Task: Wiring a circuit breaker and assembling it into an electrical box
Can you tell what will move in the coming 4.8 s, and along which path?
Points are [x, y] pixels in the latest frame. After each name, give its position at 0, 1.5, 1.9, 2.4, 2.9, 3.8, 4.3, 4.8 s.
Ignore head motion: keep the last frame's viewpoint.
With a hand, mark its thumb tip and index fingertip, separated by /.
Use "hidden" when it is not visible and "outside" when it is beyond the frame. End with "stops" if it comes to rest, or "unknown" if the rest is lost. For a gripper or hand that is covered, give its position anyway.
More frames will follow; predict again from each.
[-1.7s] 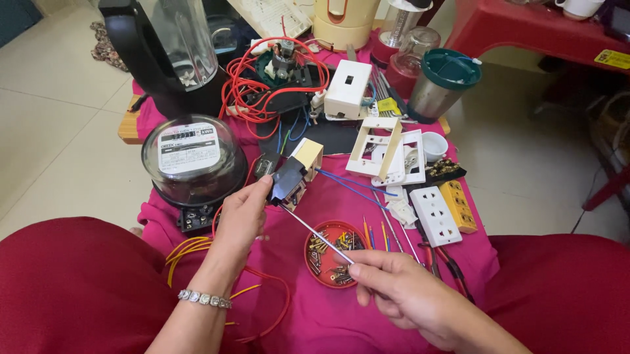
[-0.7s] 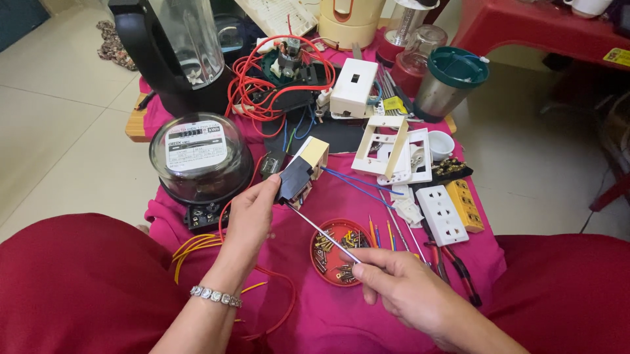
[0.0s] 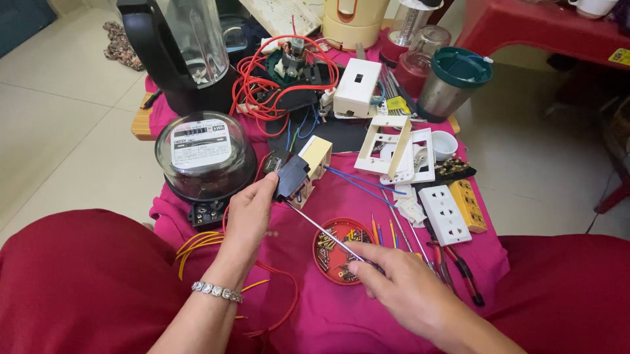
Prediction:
black circuit breaker: [291, 178] [286, 178] [288, 178] [293, 179] [300, 184] [288, 173] [269, 167] [259, 171]
long red-handled screwdriver: [357, 258] [366, 246] [369, 246] [375, 243] [365, 243] [364, 237] [327, 250] [381, 238]
short yellow wire: hidden hidden hidden hidden hidden [278, 238] [290, 228] [362, 236]
left hand: [270, 178]/[283, 185] [266, 180]/[283, 191] [267, 179]/[283, 195] [273, 181]/[288, 188] [281, 184]/[295, 192] [265, 178]/[286, 193] [246, 181]/[279, 175] [239, 183]/[269, 177]
right hand: [357, 267]/[349, 254] [371, 262]/[355, 241] [376, 254]/[363, 245] [377, 251]/[366, 241] [369, 244]/[377, 269] [364, 244]/[363, 251] [307, 254]/[310, 261] [370, 266]/[371, 267]

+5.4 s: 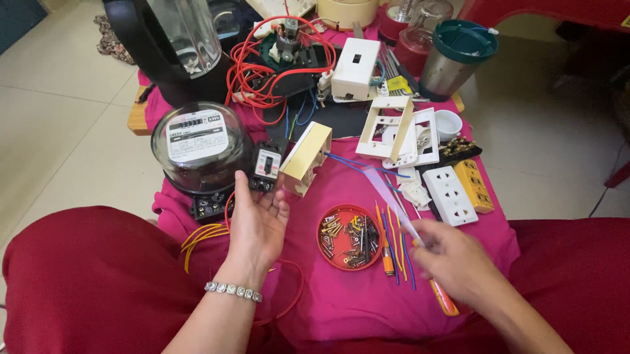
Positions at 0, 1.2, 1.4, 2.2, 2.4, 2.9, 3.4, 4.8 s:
black circuit breaker: [267, 166] [288, 172] [291, 173] stops
long red-handled screwdriver: [416, 238] [359, 231] [356, 236] [358, 238] [358, 238] [352, 239] [360, 234] [354, 247]
left hand: [238, 174]/[269, 172] [255, 172]/[285, 183] [260, 171]/[286, 182] [267, 173]/[291, 187] [269, 173]/[287, 178] stops
right hand: [417, 253]/[407, 232] [361, 240]/[361, 241] [360, 242]/[358, 252] [361, 247]/[357, 247] [360, 245]/[359, 249] [354, 245]/[354, 251] [364, 242]/[364, 246] [358, 255]/[347, 252]

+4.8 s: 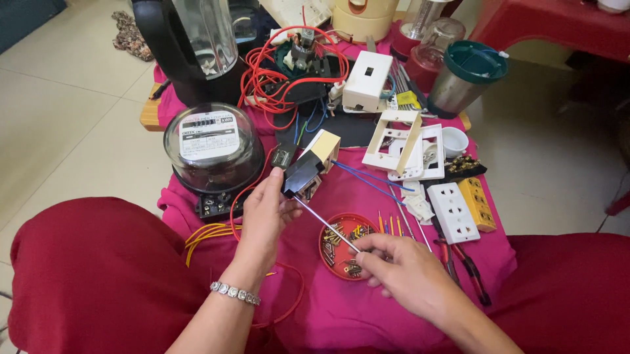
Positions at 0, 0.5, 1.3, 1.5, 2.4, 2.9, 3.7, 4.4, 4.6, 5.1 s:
black circuit breaker: [302, 175] [303, 175] [302, 172] [301, 172] [303, 172] [304, 171] [294, 164] [338, 198] [340, 219] [430, 174]
long red-handled screwdriver: [358, 252] [355, 259] [346, 258] [349, 250] [349, 267] [348, 268] [377, 218] [379, 205] [385, 215] [459, 224]
left hand: [276, 173]/[294, 178] [277, 174]/[294, 174] [274, 172]/[293, 177] [274, 172]/[292, 176] [275, 171]/[294, 173] [275, 171]/[294, 173] [276, 172]/[303, 174] [319, 182]/[326, 197] [326, 192]/[327, 213] [326, 207]/[343, 221]
right hand: [362, 260]/[350, 257] [353, 268]/[345, 263] [345, 264]/[341, 266] [353, 254]/[346, 264] [341, 256]/[324, 267] [337, 254]/[318, 264] [356, 208]/[345, 203] [353, 188]/[358, 177] [358, 206]/[358, 191] [450, 169]/[442, 174]

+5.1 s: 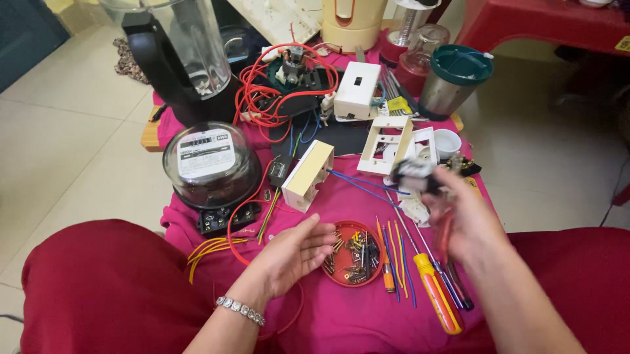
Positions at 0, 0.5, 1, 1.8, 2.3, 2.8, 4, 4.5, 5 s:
black circuit breaker: [416, 178] [499, 177] [412, 207] [386, 217] [393, 197] [376, 181] hidden hidden hidden
long red-handled screwdriver: [448, 226] [516, 210] [456, 219] [425, 216] [435, 206] [404, 192] [365, 204] [362, 204] [343, 185]
cream socket box with blue wires: [308, 175] [308, 175] [308, 175] [305, 172] [289, 163] [285, 152] [326, 164] [341, 169] [308, 172]
white faceplate frame: [297, 165] [297, 165] [297, 165] [295, 164] hidden hidden hidden [357, 174] [330, 167]
left hand: [316, 216]/[335, 229] [318, 215]/[335, 225] [313, 210]/[326, 217] [308, 203]/[279, 181] [271, 184]/[282, 189] [263, 173]/[286, 182] [291, 185]/[317, 196] [299, 186]/[311, 199] [332, 213]/[288, 157]
right hand: [435, 173]/[429, 178] [522, 180]/[519, 185] [425, 214]/[435, 210] [401, 219]/[407, 214] [408, 209]/[410, 197] [387, 190]/[392, 184] [354, 165]/[348, 173] [346, 169]/[344, 171] [306, 194]/[327, 163]

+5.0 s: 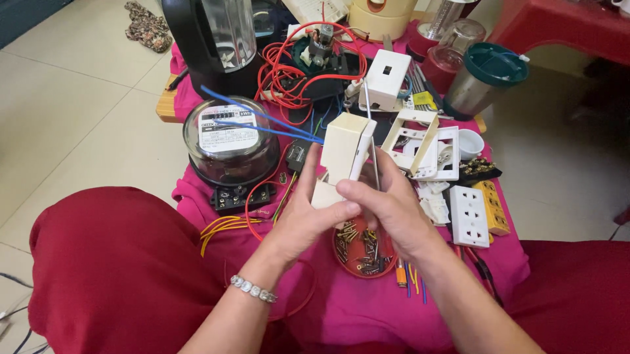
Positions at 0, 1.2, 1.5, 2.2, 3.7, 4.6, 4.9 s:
long red-handled screwdriver: [376, 177] [400, 208] [399, 217] [411, 221] stops
cream socket box with blue wires: [343, 160] [304, 172] [308, 173] [307, 172] [340, 174] [347, 174] [340, 171]
small orange screwdriver: [401, 272] [401, 272] [401, 272] [400, 237] [399, 216] [414, 212] [431, 191]
white faceplate frame: [361, 157] [318, 171] [322, 172] [323, 168] [367, 172] [373, 174] [363, 169]
left hand: [362, 205]/[315, 144] [299, 160]/[299, 163] [306, 158]/[302, 162] [310, 162]/[299, 163] [365, 186]/[321, 148] [372, 178]/[329, 145] [372, 172]/[318, 147]
right hand: [339, 182]/[356, 153] [407, 217]/[398, 213] [402, 240]/[394, 239] [395, 242]/[401, 241] [387, 224]/[378, 201] [401, 217]/[382, 204] [409, 203]/[392, 186]

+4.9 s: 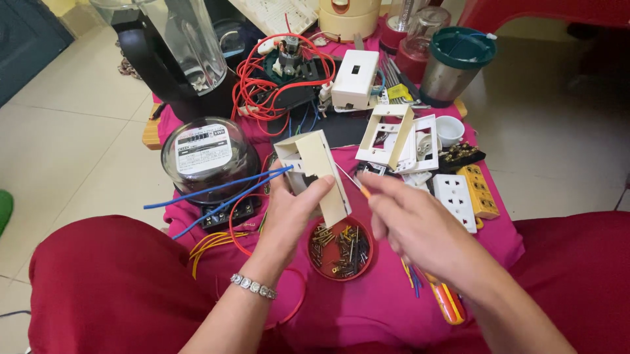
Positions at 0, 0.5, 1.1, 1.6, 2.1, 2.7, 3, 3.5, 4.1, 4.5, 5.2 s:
cream socket box with blue wires: [314, 178] [326, 191] [323, 189] [332, 195] [323, 188] [325, 178] [332, 186] [332, 187] [320, 185] [344, 198] [334, 200]
small orange screwdriver: [365, 192] [353, 181] [353, 182] [360, 181] [380, 182] [447, 185] [474, 152] [461, 153] [452, 166] [387, 205] [379, 202]
white faceplate frame: [337, 173] [350, 183] [349, 182] [357, 187] [344, 182] [403, 132] [444, 121] [432, 128] [420, 141] stops
left hand: [338, 176]/[291, 158] [357, 197]/[306, 167] [357, 197]/[304, 163] [369, 204]/[313, 172] [347, 184]/[296, 172] [332, 168]/[323, 167] [330, 181]/[312, 166] [330, 183]/[326, 175] [303, 174]/[327, 171] [324, 189]/[347, 182] [338, 212]/[323, 177]
right hand: [377, 202]/[365, 186] [363, 192]/[353, 174] [364, 191]/[355, 173] [369, 188]/[363, 173] [369, 187]/[367, 174] [433, 154]/[430, 162] [466, 133]/[464, 141] [450, 149]/[465, 136] [442, 166]/[447, 152] [387, 213]/[385, 196] [391, 217]/[391, 209]

